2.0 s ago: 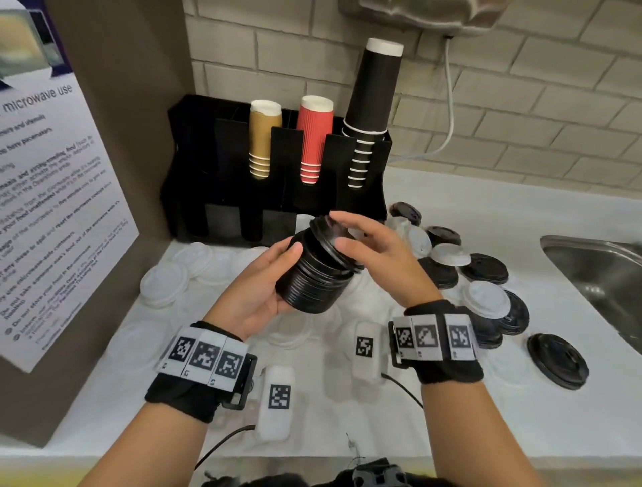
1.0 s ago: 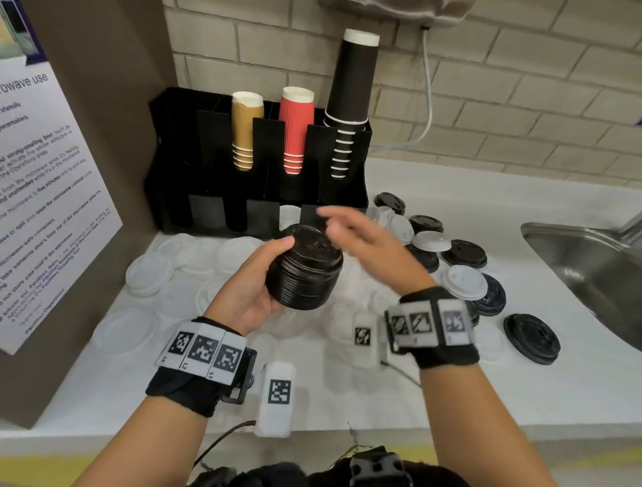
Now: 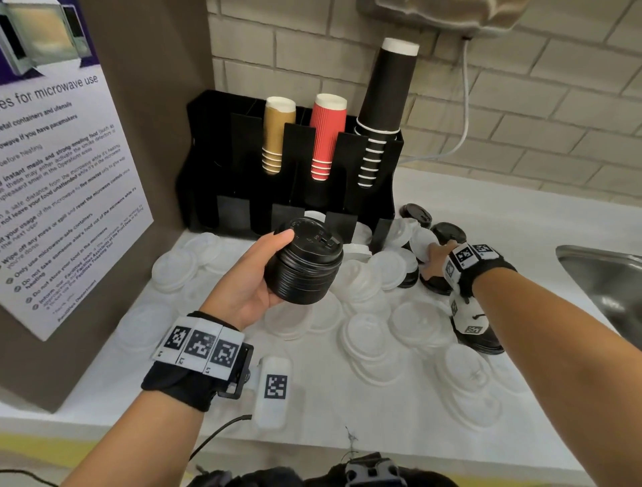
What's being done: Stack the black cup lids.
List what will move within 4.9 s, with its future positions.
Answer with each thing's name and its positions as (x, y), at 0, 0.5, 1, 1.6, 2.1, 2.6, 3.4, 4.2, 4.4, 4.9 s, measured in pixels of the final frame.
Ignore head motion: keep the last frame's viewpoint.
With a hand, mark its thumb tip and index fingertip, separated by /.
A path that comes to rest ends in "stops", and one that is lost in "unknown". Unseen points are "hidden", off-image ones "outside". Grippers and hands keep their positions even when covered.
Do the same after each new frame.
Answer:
stack of black cup lids: (304, 262) (323, 269) (330, 275) (330, 272) (330, 270) (352, 251) (359, 258) (380, 282) (380, 281) (380, 272)
black cup lid: (435, 279) (373, 227) (345, 247) (346, 245) (343, 246) (365, 229) hidden hidden hidden hidden
black cup lid: (478, 336) (478, 336) (478, 336) (478, 336) (478, 336) (478, 336) (469, 309) (414, 262) (412, 261) (404, 252)
left hand: (290, 234)/(302, 235) (313, 243)/(323, 239) (312, 242)/(329, 240) (312, 239)/(328, 237) (324, 236)/(335, 237) (333, 224)/(343, 225) (344, 231)/(356, 235) (373, 254)/(371, 249) (370, 253)/(371, 248) (369, 244)/(385, 245)
right hand: (418, 271)/(433, 248) (372, 235)/(358, 202) (343, 256)/(324, 224) (333, 269)/(321, 220) (322, 277)/(311, 215) (464, 307)/(438, 282) (471, 333)/(453, 285) (403, 282)/(386, 228) (400, 281)/(382, 227) (421, 244)/(419, 207)

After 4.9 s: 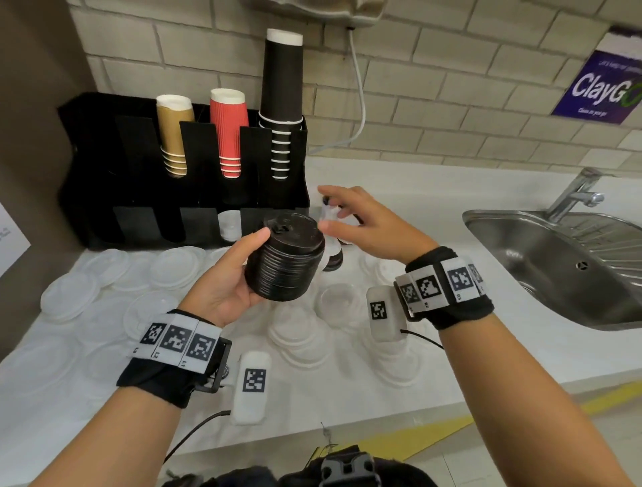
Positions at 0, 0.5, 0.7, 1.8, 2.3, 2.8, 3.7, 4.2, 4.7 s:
stack of black cup lids: (285, 257) (294, 249) (296, 250) (298, 268) (300, 264) (295, 241) (299, 251) (300, 265) (296, 261)
black cup lid: hidden (466, 313) (464, 313) (310, 240) (309, 236) (301, 212) hidden hidden hidden
black cup lid: (425, 281) (425, 281) (425, 281) hidden hidden (427, 279) (395, 217) (316, 232) (306, 231)
left hand: (268, 231)/(287, 230) (273, 223)/(294, 225) (273, 226)/(295, 226) (287, 246)/(293, 238) (290, 242)/(296, 238) (274, 221)/(289, 220) (278, 232)/(293, 230) (285, 245)/(297, 241) (275, 232)/(297, 236)
right hand: (321, 224)/(317, 189) (452, 321)/(463, 300) (454, 317)/(466, 305) (319, 268)/(295, 214) (313, 258)/(293, 206) (427, 273)/(423, 250) (397, 224)/(393, 199) (311, 241)/(303, 212) (298, 251)/(290, 214)

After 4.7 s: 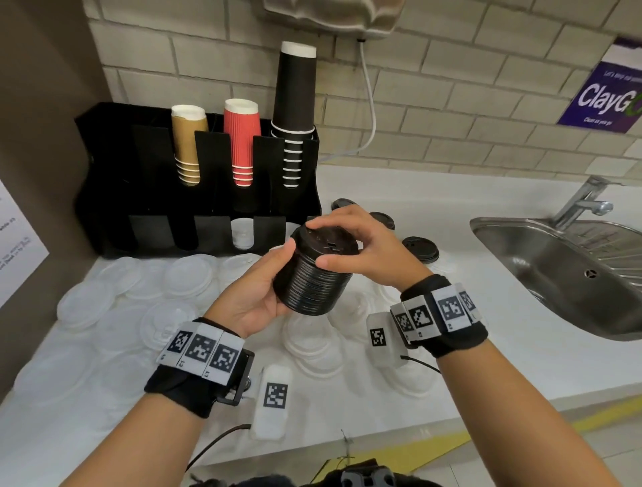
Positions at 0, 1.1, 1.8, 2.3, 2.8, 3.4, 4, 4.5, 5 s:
stack of black cup lids: (314, 271) (270, 229) (274, 239) (288, 254) (299, 268) (300, 238) (289, 224) (300, 232) (305, 244)
black cup lid: (327, 242) (271, 199) hidden hidden hidden hidden hidden hidden hidden
black cup lid: hidden (335, 272) (369, 249) (325, 219) (314, 235) (305, 209) hidden hidden hidden
black cup lid: (419, 250) (419, 250) (419, 250) (419, 250) (419, 250) (419, 250) (414, 249) (347, 175) (321, 208)
left hand: (294, 242)/(313, 245) (240, 210)/(266, 210) (246, 219)/(272, 223) (263, 235)/(286, 238) (281, 248)/(287, 245) (273, 221)/(296, 223) (249, 198)/(285, 205) (262, 207)/(299, 214) (286, 223)/(303, 226)
right hand: (316, 261)/(309, 225) (333, 283)/(326, 244) (370, 255)/(363, 227) (333, 225)/(313, 189) (311, 252)/(296, 210) (359, 185)/(352, 169) (398, 248)/(405, 231) (349, 180)/(336, 155) (323, 216)/(308, 186)

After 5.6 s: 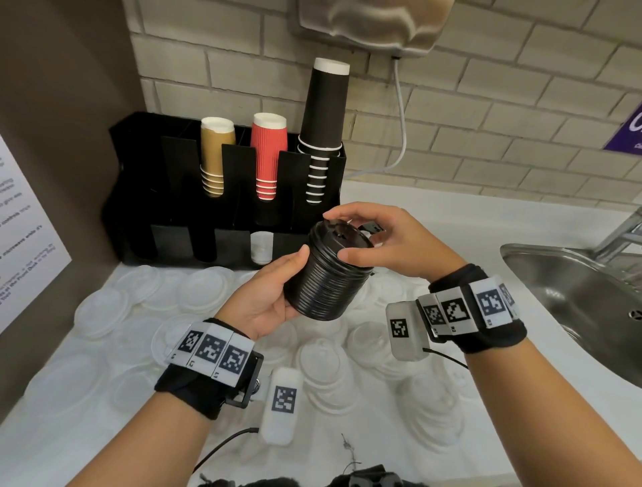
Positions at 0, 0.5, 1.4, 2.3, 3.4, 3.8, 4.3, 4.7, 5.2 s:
stack of black cup lids: (327, 272) (320, 269) (317, 264) (304, 232) (294, 236) (297, 242) (316, 259) (315, 262) (323, 263)
black cup lid: (342, 242) (332, 235) (327, 234) (308, 195) hidden hidden hidden hidden hidden
black cup lid: (369, 262) (369, 262) (369, 262) (369, 262) (363, 251) (385, 221) (332, 205) (328, 218) (338, 220)
left hand: (307, 249)/(325, 255) (311, 244)/(319, 247) (309, 238)/(321, 245) (272, 210)/(299, 216) (260, 216)/(291, 220) (264, 221)/(294, 225) (287, 235)/(315, 238) (289, 237)/(317, 245) (297, 243)/(323, 248)
right hand: (338, 252)/(326, 216) (325, 251)/(312, 206) (315, 271)/(297, 218) (358, 257)/(370, 236) (358, 275)/(369, 239) (377, 236)/(388, 225) (338, 234)/(321, 200) (334, 246)/(316, 208) (334, 249)/(317, 213)

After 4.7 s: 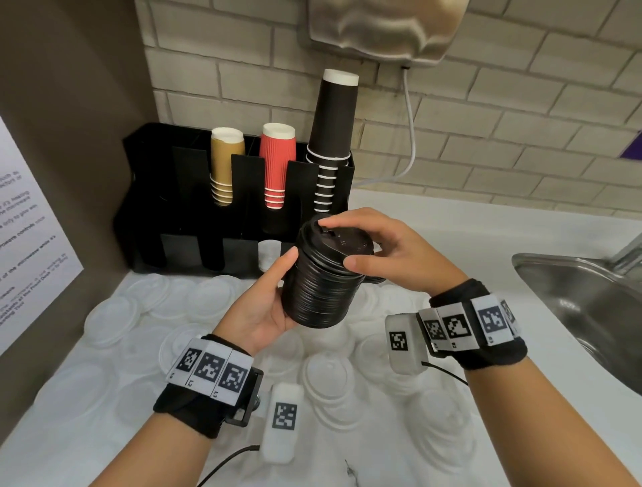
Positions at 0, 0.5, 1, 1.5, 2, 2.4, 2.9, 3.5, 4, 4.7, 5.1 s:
stack of black cup lids: (323, 275) (330, 277) (323, 278) (296, 259) (288, 252) (306, 271) (328, 290) (327, 283) (311, 224) (315, 213) (309, 215)
black cup lid: (337, 242) (345, 241) (333, 249) (301, 228) hidden hidden hidden hidden hidden hidden hidden
black cup lid: (372, 270) (372, 270) (372, 270) (372, 270) (371, 268) (391, 239) (348, 258) (339, 254) (315, 188) hidden hidden
left hand: (297, 249)/(324, 257) (305, 255)/(331, 260) (301, 250)/(322, 258) (268, 233)/(295, 240) (263, 226)/(292, 233) (279, 244)/(304, 250) (310, 263)/(333, 268) (310, 254)/(329, 262) (285, 193)/(304, 208) (285, 183)/(307, 199) (278, 184)/(299, 200)
right hand: (342, 259)/(324, 221) (342, 263)/(325, 226) (323, 276)/(311, 221) (378, 270)/(390, 266) (359, 267)/(381, 245) (396, 226)/(380, 228) (348, 273)/(339, 236) (329, 276)/(323, 232) (407, 230)/(409, 233) (400, 259)/(398, 249) (399, 250)/(404, 243)

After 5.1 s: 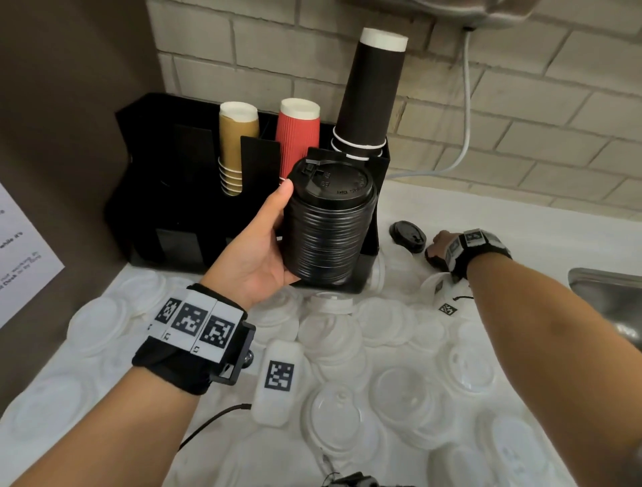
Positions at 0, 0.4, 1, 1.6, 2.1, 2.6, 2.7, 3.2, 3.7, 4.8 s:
stack of black cup lids: (328, 222) (339, 250) (346, 264) (341, 268) (326, 225) (323, 212) (325, 214) (321, 258) (299, 333) (203, 319)
black cup lid: (437, 257) (443, 194) (369, 224) (359, 230) (331, 184) hidden hidden hidden hidden hidden
black cup lid: (407, 236) (407, 236) (407, 236) (407, 236) (407, 236) (401, 233) (402, 233) (435, 226) (328, 301) (178, 281)
left hand: (290, 183)/(318, 200) (319, 214)/(344, 223) (327, 230)/(352, 240) (326, 229)/(348, 237) (293, 189)/(317, 208) (290, 179)/(317, 199) (294, 181)/(316, 199) (301, 229)/(322, 234) (279, 307)/(299, 294) (130, 287)/(220, 277)
right hand: (433, 257)/(439, 249) (452, 172)/(439, 174) (356, 240)/(349, 199) (347, 251)/(336, 208) (412, 209)/(411, 211) (392, 233)/(401, 222) (394, 227)/(408, 218) (444, 202)/(433, 201) (319, 306)/(319, 269) (162, 335)/(161, 250)

